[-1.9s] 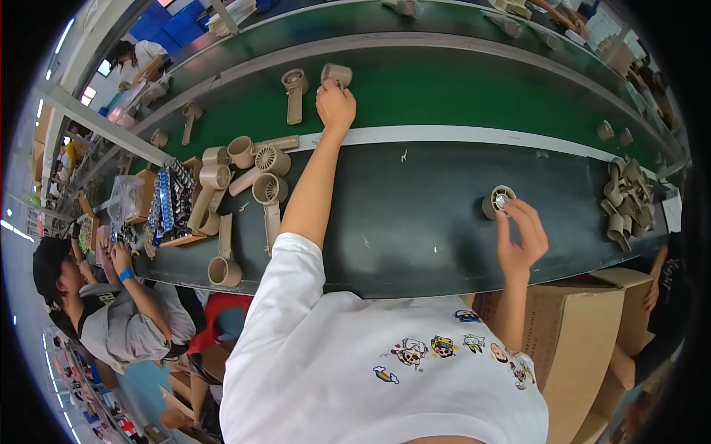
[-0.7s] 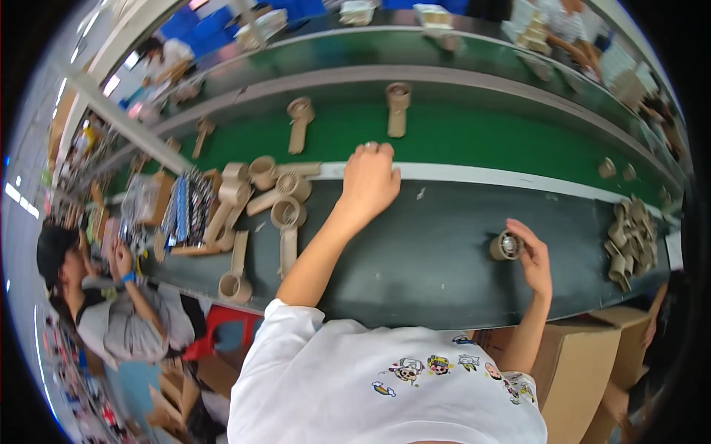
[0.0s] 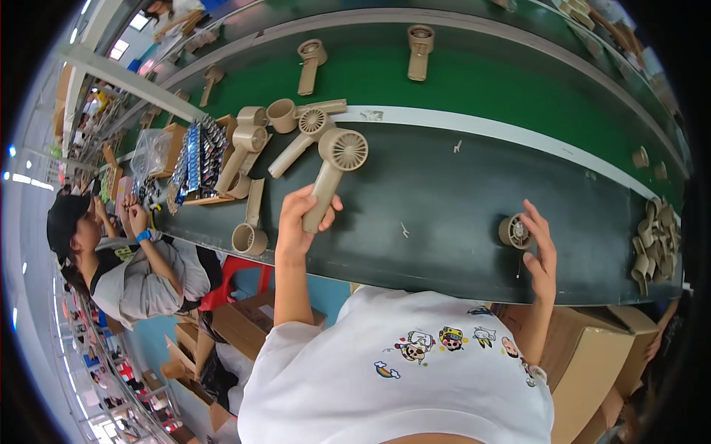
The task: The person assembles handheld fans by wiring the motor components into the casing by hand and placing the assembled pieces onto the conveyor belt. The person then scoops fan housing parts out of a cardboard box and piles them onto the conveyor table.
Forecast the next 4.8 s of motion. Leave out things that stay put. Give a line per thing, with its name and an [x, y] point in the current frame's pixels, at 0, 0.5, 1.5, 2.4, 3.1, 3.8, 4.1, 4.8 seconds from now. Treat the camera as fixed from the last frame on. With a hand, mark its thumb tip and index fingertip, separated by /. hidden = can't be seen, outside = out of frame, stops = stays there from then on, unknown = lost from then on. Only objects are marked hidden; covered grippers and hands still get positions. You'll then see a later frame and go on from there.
beige fan casing with handle: [336, 169] [448, 209] [464, 217] stops
round beige fan motor unit: [515, 231] [510, 254] [504, 261] [495, 272] [481, 262] [474, 257] [518, 248] [499, 220]
left hand: [317, 196]/[334, 186] [407, 223]/[429, 203] [465, 251]/[452, 266] [448, 265]/[451, 275] [442, 261]/[436, 272] [448, 245]/[438, 253] [468, 250]/[454, 241] [447, 224]/[456, 210]
right hand: [529, 253]/[523, 217] [497, 270]/[516, 237] [472, 275]/[515, 232] [463, 291]/[486, 270] [460, 278]/[486, 268] [458, 268]/[481, 259] [492, 253]/[514, 248] [483, 234]/[495, 223]

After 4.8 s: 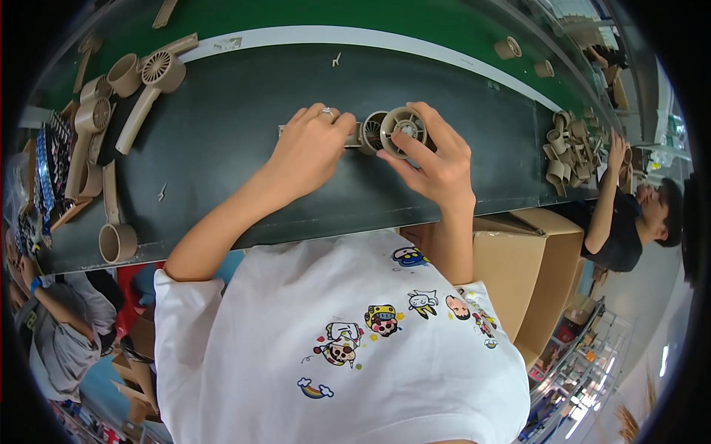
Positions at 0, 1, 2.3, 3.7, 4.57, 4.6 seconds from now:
beige fan casing with handle: [358, 133] [351, 140] [352, 144] stops
round beige fan motor unit: [403, 132] [386, 123] [383, 140] [383, 156] stops
left hand: [336, 149]/[345, 130] [352, 144]/[349, 139] [338, 144]/[337, 140] [337, 158]/[331, 157] stops
right hand: [385, 151]/[401, 135] [385, 148]/[395, 133] [383, 162]/[391, 157] [365, 166]/[393, 126] stops

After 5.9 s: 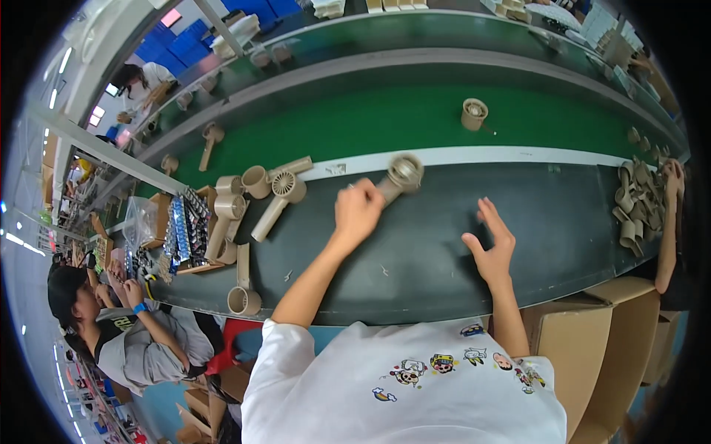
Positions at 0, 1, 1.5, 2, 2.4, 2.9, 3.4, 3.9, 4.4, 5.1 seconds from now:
beige fan casing with handle: [394, 182] [313, 114] stops
round beige fan motor unit: [405, 170] [317, 102] stops
beige fan casing with handle: [281, 198] [282, 197] [358, 202] [386, 237] [420, 246] [431, 239] stops
round beige fan motor unit: [474, 113] [455, 123] [479, 217] [479, 235] [493, 248] [456, 271] [453, 278] [448, 258] [442, 266] [448, 265]
left hand: [375, 189]/[374, 195] [270, 232]/[259, 212] [337, 228]/[353, 214] [364, 251]/[376, 240] [399, 250]/[406, 241] [426, 263]/[430, 254] [418, 270]/[420, 271] [414, 254]/[421, 261] [414, 263]/[407, 274] [413, 264]/[401, 275]
right hand: [461, 236]/[479, 204] [465, 120]/[442, 113] [464, 217]/[484, 204] [471, 245]/[481, 207] [479, 260]/[490, 227] [440, 281]/[446, 256] [440, 289]/[446, 263] [439, 267]/[455, 237] [431, 278]/[440, 260] [437, 277]/[445, 263]

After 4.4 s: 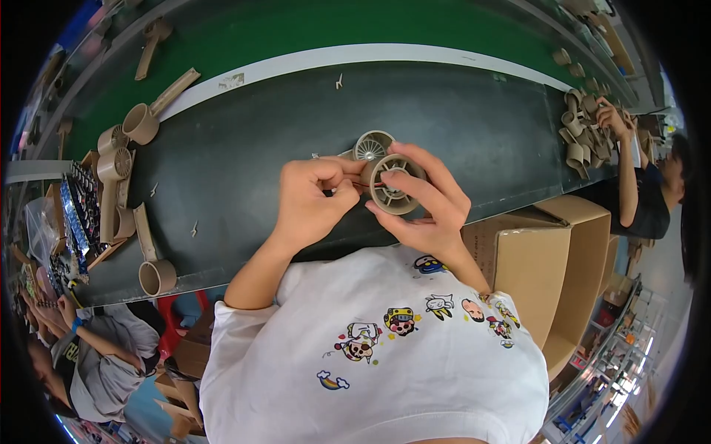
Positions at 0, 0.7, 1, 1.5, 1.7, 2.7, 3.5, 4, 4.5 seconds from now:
round beige fan motor unit: [394, 184] [391, 185] [369, 194] [420, 156] [413, 154] [392, 149] [399, 136] [394, 138] [388, 139]
left hand: [348, 181]/[341, 197] [347, 183]/[334, 200] [344, 179]/[342, 185] [345, 183]/[332, 134] [336, 177]/[335, 147] [353, 170]/[356, 165] [355, 155]/[351, 152] [349, 157]/[346, 154] [341, 158]/[337, 156]
right hand: [375, 199]/[388, 175] [381, 197]/[393, 179] [374, 201]/[388, 192] [413, 168]/[421, 154] [408, 170]/[412, 156] [396, 178]/[392, 159] [402, 163]/[402, 144] [408, 164]/[400, 145] [395, 163]/[393, 149]

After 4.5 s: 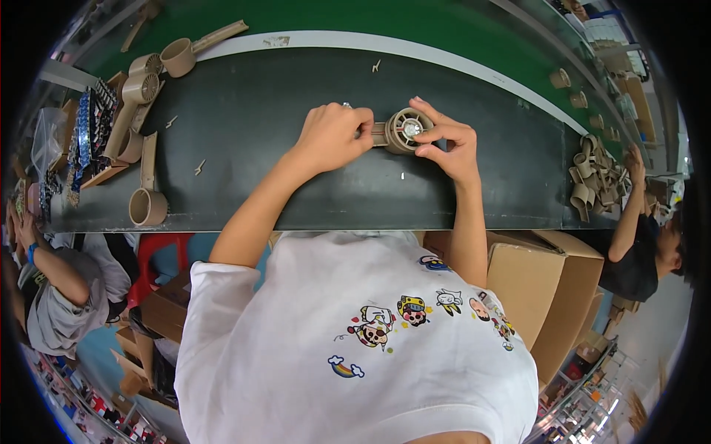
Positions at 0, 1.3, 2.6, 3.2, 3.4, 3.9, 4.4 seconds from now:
beige fan casing with handle: [382, 133] [389, 137] outside stops
round beige fan motor unit: [410, 130] [398, 134] outside stops
beige fan casing with handle: [193, 50] [193, 50] [190, 53] [155, 111] [158, 107] [158, 110] [234, 97]
left hand: [363, 134]/[359, 132] [357, 144]/[353, 144] [229, 56]/[223, 33] [162, 152]/[182, 123] [174, 135]/[189, 109] [159, 143]/[141, 115] [221, 133]/[217, 105]
right hand: [412, 152]/[414, 139] [406, 151]/[407, 142] [421, 139]/[423, 124] [414, 142]/[418, 129] [431, 169]/[439, 159] [488, 148]/[494, 144] [498, 39]/[523, 36]

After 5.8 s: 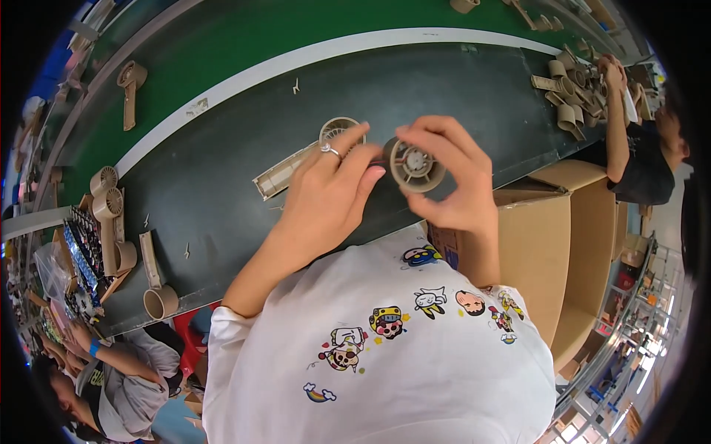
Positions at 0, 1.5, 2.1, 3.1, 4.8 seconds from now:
beige fan casing with handle: [314, 155] [314, 155] [320, 154] [329, 162] [328, 163]
round beige fan motor unit: [416, 163] [379, 216] [379, 126] [345, 136] [356, 142]
left hand: [374, 174]/[371, 152] [326, 228]/[339, 243] [315, 169]/[301, 148] [331, 160]/[324, 157] [308, 166]/[302, 163]
right hand: [417, 185]/[404, 137] [369, 229]/[385, 205] [379, 140]/[372, 129] [355, 157]/[348, 139] [367, 162]/[369, 148]

